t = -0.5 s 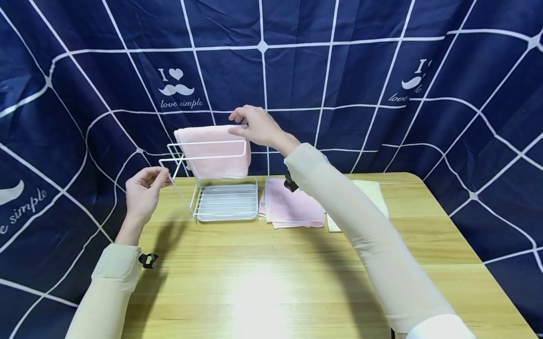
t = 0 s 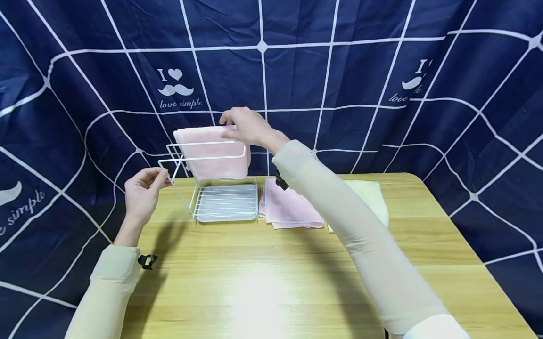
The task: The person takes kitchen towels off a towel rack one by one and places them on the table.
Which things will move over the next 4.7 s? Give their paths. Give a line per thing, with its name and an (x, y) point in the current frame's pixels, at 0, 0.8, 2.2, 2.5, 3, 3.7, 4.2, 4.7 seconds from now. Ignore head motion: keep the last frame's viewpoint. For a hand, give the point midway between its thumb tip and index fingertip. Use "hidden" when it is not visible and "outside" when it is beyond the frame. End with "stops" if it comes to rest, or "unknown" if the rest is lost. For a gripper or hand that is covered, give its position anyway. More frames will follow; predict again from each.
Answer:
light pink kitchen towel: (216, 153) (215, 153) (221, 137) (225, 132) (234, 123) (248, 112) (281, 112) (318, 130)
right hand: (226, 129) (221, 133) (233, 111) (239, 105) (254, 99) (274, 87) (303, 77) (340, 95)

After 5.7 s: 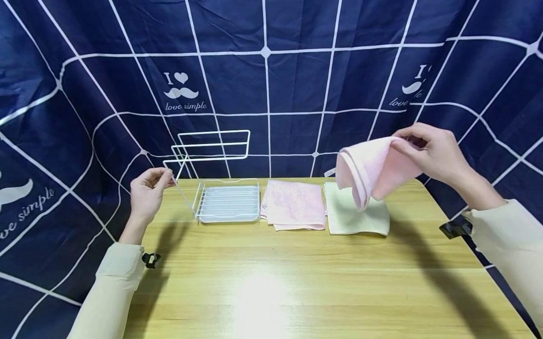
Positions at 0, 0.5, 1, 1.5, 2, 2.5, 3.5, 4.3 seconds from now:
light pink kitchen towel: (378, 170) (399, 185) (422, 200) (444, 219) (452, 238) (436, 229) (423, 218) (417, 218)
right hand: (403, 141) (430, 160) (455, 176) (476, 191) (476, 211) (460, 203) (433, 190) (423, 188)

